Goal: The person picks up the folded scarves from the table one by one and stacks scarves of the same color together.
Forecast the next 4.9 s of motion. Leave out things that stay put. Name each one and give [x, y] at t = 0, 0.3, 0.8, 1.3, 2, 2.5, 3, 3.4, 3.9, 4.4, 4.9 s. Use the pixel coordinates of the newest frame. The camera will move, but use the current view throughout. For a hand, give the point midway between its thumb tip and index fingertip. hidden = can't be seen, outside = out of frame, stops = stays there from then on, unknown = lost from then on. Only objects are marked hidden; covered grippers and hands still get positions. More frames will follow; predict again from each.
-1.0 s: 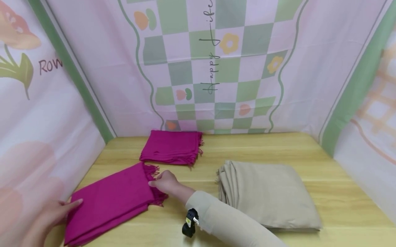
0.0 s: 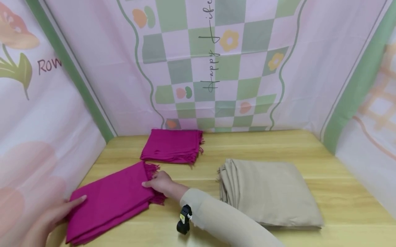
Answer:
folded magenta fringed scarf: [114, 200] [114, 200] [113, 200] [110, 200] [111, 196] [121, 192] [137, 189] [147, 190] [155, 191] [158, 194] [160, 196]
left hand: [93, 201] [94, 201] [91, 204] [89, 199] [90, 187] [101, 177] [116, 174] [127, 175] [136, 177] [140, 179] [142, 182]
right hand: [155, 184] [154, 185] [155, 182] [150, 184] [152, 184] [162, 179] [177, 178] [184, 184] [193, 186] [195, 191] [195, 194]

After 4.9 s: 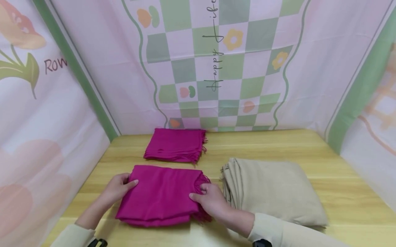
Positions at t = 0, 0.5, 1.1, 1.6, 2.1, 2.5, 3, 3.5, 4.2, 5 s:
left hand: [145, 180] [147, 182] [146, 183] [147, 186] [147, 186] [146, 187] [145, 187] [141, 185] [136, 175] [142, 156]
right hand: [199, 193] [203, 192] [206, 196] [210, 197] [207, 201] [208, 201] [208, 200] [213, 196] [216, 181] [209, 150]

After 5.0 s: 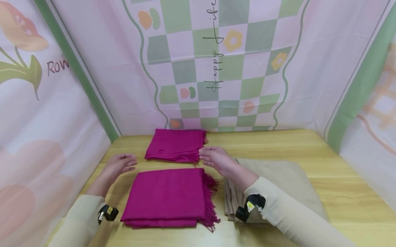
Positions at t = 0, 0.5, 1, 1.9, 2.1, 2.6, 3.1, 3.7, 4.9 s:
left hand: [143, 157] [146, 148] [150, 146] [157, 150] [158, 150] [159, 150] [161, 149] stops
right hand: [209, 150] [207, 141] [208, 141] [205, 144] [204, 144] [204, 145] [203, 144] [199, 144] [200, 144]

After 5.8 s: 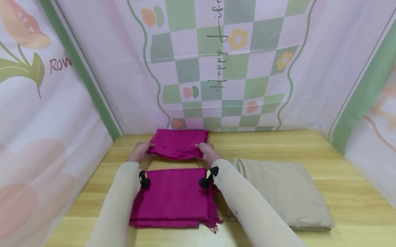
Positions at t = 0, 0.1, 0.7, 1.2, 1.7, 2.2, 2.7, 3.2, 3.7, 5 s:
folded magenta fringed scarf: [178, 143] [178, 143] [176, 141] [174, 141] [171, 141] [168, 144] [166, 148] [164, 153] [164, 159] [164, 178]
left hand: [163, 145] [163, 145] [160, 139] [158, 137] [154, 137] [150, 138] [146, 142] [141, 148] [140, 154] [139, 175]
right hand: [204, 146] [204, 146] [204, 139] [204, 136] [202, 135] [200, 138] [198, 141] [199, 146] [199, 154] [200, 175]

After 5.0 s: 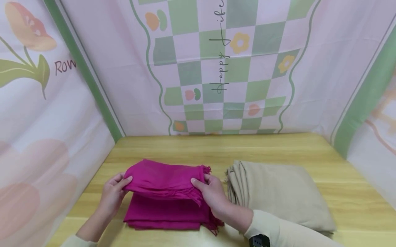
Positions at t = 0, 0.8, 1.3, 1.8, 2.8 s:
folded magenta fringed scarf: [166, 180] [166, 188] [166, 192] [166, 194] hidden
left hand: [141, 176] [142, 190] [142, 198] [142, 201] unknown
right hand: [201, 177] [201, 191] [202, 197] [202, 202] unknown

